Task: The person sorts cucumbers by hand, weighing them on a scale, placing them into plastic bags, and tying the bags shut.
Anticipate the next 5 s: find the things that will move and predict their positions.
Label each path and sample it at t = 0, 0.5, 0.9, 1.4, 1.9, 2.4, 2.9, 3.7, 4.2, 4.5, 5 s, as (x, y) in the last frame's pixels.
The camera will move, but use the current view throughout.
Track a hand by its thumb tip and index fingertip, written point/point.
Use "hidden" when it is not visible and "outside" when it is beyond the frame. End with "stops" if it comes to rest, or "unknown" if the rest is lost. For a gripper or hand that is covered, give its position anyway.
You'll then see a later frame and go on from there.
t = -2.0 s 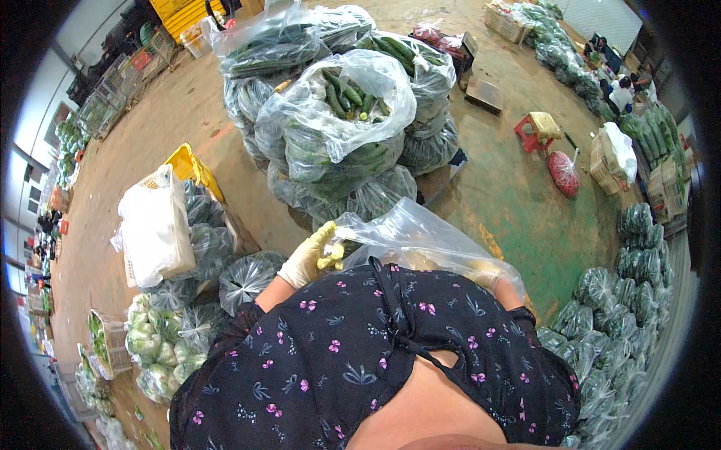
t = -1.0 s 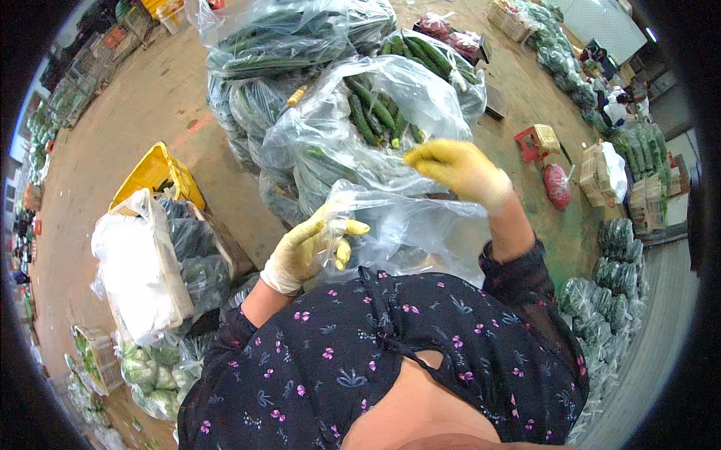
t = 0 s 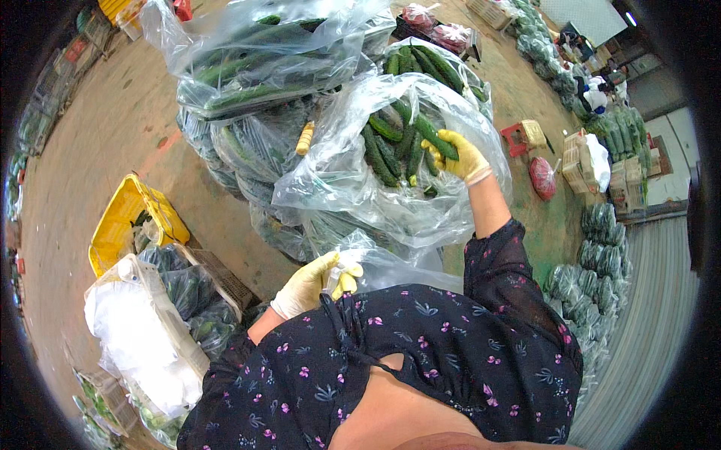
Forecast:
clear plastic bag: (394, 270) (399, 273) (382, 274) (424, 280) (468, 303) (491, 308) (460, 296) (422, 286) (401, 265) (388, 262) (377, 256)
bunch of dark green cucumbers: (426, 132) (373, 139) (363, 141) (400, 167) (491, 225) (469, 267) (416, 265) (470, 275) (456, 259) (442, 254) (435, 247)
small bunch of green cucumbers: hidden hidden hidden hidden hidden hidden (412, 154) (412, 154) (412, 154) (413, 149) (403, 136)
left hand: (335, 252)/(359, 271) (345, 261)/(370, 274) (331, 266)/(355, 274) (344, 268)/(368, 277) (387, 284)/(408, 271) (414, 291)/(432, 261) (341, 322)/(363, 260) (331, 301)/(350, 250) (306, 266)/(327, 234) (293, 269)/(315, 237) (290, 259)/(314, 232)
right hand: (438, 137)/(428, 143) (372, 169)/(383, 159) (364, 172)/(371, 166) (397, 190)/(395, 178) (490, 264)/(476, 239) (453, 310)/(447, 275) (433, 272)/(432, 259) (421, 145)/(421, 134) (425, 126)/(430, 115) (403, 157)/(417, 148) (406, 133)/(422, 126)

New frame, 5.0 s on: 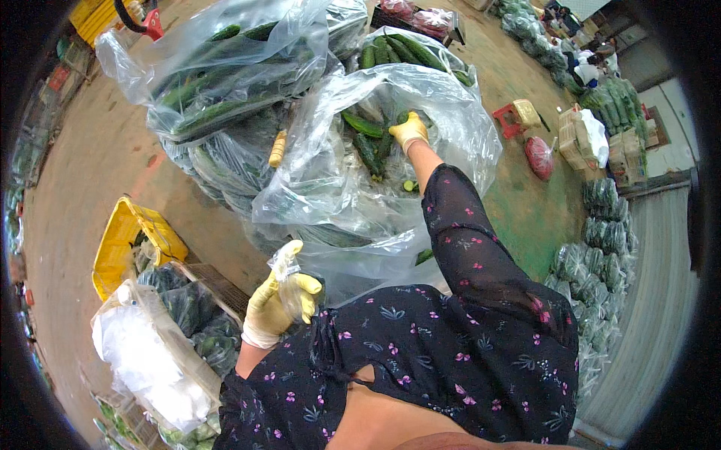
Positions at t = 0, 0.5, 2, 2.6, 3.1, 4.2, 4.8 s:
clear plastic bag: (363, 268) (375, 268) (394, 260) (393, 249) (414, 227) (384, 246) (384, 246)
knife with wooden handle: (279, 139) (279, 139) (279, 139) (279, 139) (279, 139) hidden (415, 212)
bunch of dark green cucumbers: (424, 256) (436, 262) hidden hidden (481, 292) hidden hidden
small bunch of green cucumbers: (391, 133) (415, 131) (457, 314) hidden hidden hidden hidden
long cucumber with a cut end: (385, 135) (414, 103) (446, 282) (471, 283) (345, 283) (271, 295) (312, 284)
left hand: (270, 278)/(297, 246) (275, 285)/(304, 250) (362, 364)/(372, 304) (370, 328)/(368, 272) (361, 289)/(345, 246) (285, 278)/(293, 274) (332, 260)/(329, 262)
right hand: (395, 129)/(412, 119) (405, 121)/(418, 112) (452, 293)/(452, 266) (473, 270)/(440, 273) (361, 325)/(351, 284) (304, 129)/(308, 113) (433, 198)/(414, 172)

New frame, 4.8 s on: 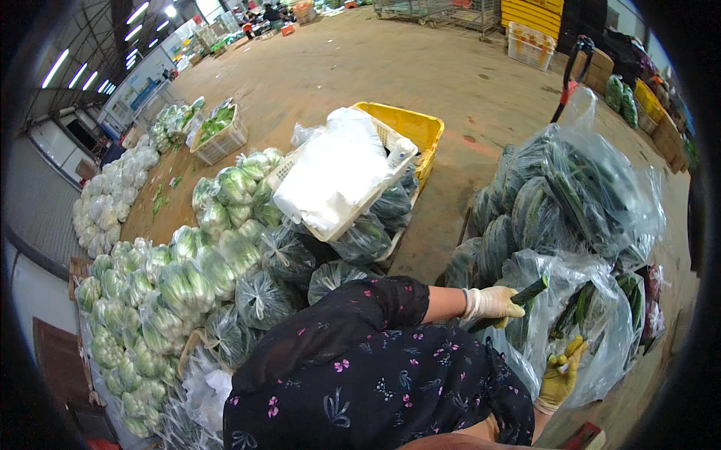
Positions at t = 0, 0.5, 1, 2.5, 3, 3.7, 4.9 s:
clear plastic bag: (513, 354) (513, 354) (513, 354) (513, 354) (510, 384) (489, 373) (497, 389)
large open plastic sack with cucumber scraps: (575, 321) (575, 321) (575, 321) (575, 321) (575, 321) (570, 312) (596, 366)
knife with wooden handle: (560, 354) (568, 372) (562, 361) (573, 280) stops
bunch of dark green cucumbers: hidden hidden hidden hidden hidden (516, 397) (498, 401)
long cucumber with a cut end: (509, 305) (524, 332) (532, 343) (491, 296) (515, 365) (523, 404) (505, 407)
left hand: (523, 314)/(514, 314) (530, 354)/(524, 342) (537, 360)/(531, 352) (507, 277)/(513, 285) (540, 323)/(547, 317) (499, 319)/(504, 325) (475, 333)/(485, 335)
right hand: (574, 358)/(581, 340) (549, 408)/(556, 404) (551, 394)/(566, 387) (544, 276)/(547, 268) (505, 379)/(521, 368) (576, 340)/(590, 340) (642, 390)/(649, 380)

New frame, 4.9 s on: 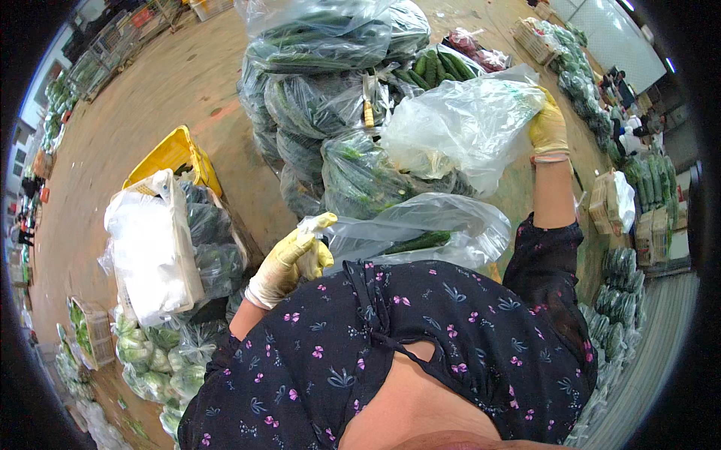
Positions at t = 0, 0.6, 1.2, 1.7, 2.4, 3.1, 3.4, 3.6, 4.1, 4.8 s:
clear plastic bag: (417, 231) (413, 229) (340, 230) (348, 238) (410, 258) (425, 305) (442, 341) (451, 347) (469, 336) (466, 318)
large open plastic sack with cucumber scraps: (462, 126) (460, 85) (163, 94) (173, 161) stops
bunch of dark green cucumbers: (411, 244) hidden hidden hidden (414, 256) (482, 325) (488, 339) (491, 345) (494, 341) (469, 312)
left hand: (311, 234)/(332, 221) (295, 256)/(314, 242) (277, 236)/(291, 226) (266, 222)/(283, 215) (322, 252)/(348, 235) (367, 270)/(383, 241) (492, 325)/(468, 288) (512, 332)/(489, 297) (494, 324)/(494, 298) (447, 318)/(449, 296)
right hand: (534, 93)/(531, 82) (559, 51)/(553, 38) (83, 45)/(81, 37) (218, 162)/(209, 133) (501, 264)/(507, 253) (510, 360)/(508, 343) (502, 384)/(499, 373) (498, 395)/(495, 384) (499, 391)/(501, 382) (522, 325)/(524, 315)

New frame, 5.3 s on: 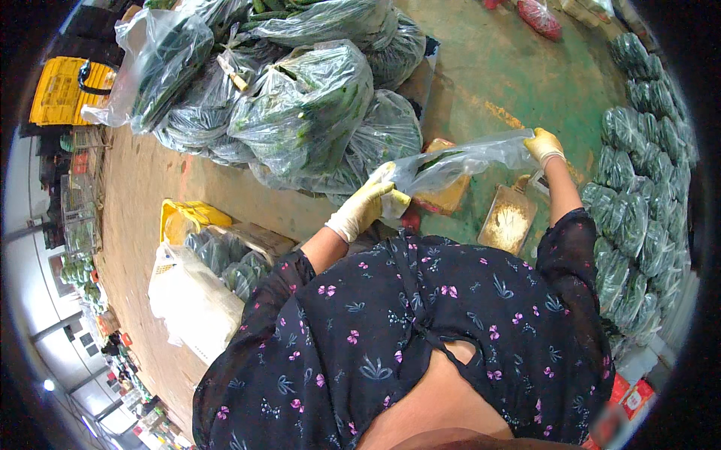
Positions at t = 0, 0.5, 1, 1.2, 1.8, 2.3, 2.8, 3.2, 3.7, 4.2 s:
clear plastic bag: (456, 165) (467, 170) (451, 172) (443, 172) (421, 102) stops
knife with wooden handle: (232, 74) (232, 74) (232, 74) (232, 74) (232, 74) (232, 74) (231, 74) (280, 63) (332, 49) (290, 68)
left hand: (393, 181)/(398, 164) (396, 193)/(402, 172) (387, 186)/(393, 178) (364, 187)/(368, 185) (281, 195)/(288, 193) (247, 154)/(256, 153) (243, 178)/(252, 177) (235, 150)/(242, 146) (270, 97)/(267, 83) (282, 101)/(276, 92)
right hand: (529, 142)/(534, 131) (537, 136)/(531, 115) (514, 143)/(527, 109) (519, 143)/(533, 109) (394, 106)/(388, 79) (251, 94)/(255, 89) (239, 95)/(244, 87) (289, 74)/(298, 59) (340, 75)/(340, 76) (308, 70)/(308, 65)

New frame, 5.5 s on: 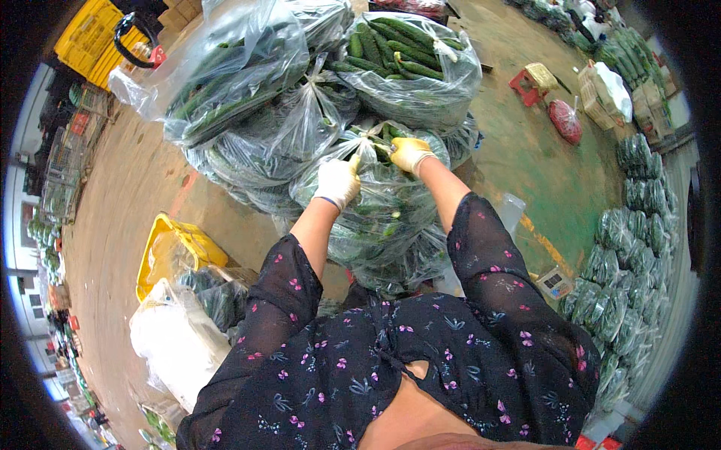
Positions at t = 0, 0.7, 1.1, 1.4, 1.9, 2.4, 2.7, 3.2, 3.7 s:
knife with wooden handle: (383, 146) (365, 121) (363, 126) (365, 122) (377, 117) (379, 127) (384, 136) (376, 127) (380, 137)
left hand: (353, 171)/(356, 163) (359, 176)/(358, 166) (364, 175)/(357, 166) (365, 175)/(363, 165) (357, 175)/(360, 165) (364, 190)/(373, 175) (367, 212)/(373, 189) (367, 203)/(371, 183) (373, 198)/(369, 204)
right hand: (392, 152)/(395, 150) (363, 140)/(374, 141) (349, 145)/(361, 150) (364, 142)/(369, 141) (358, 130)/(360, 134) (370, 144)/(373, 148) (371, 159)/(373, 162) (368, 134)/(361, 139) (366, 143)/(361, 151)

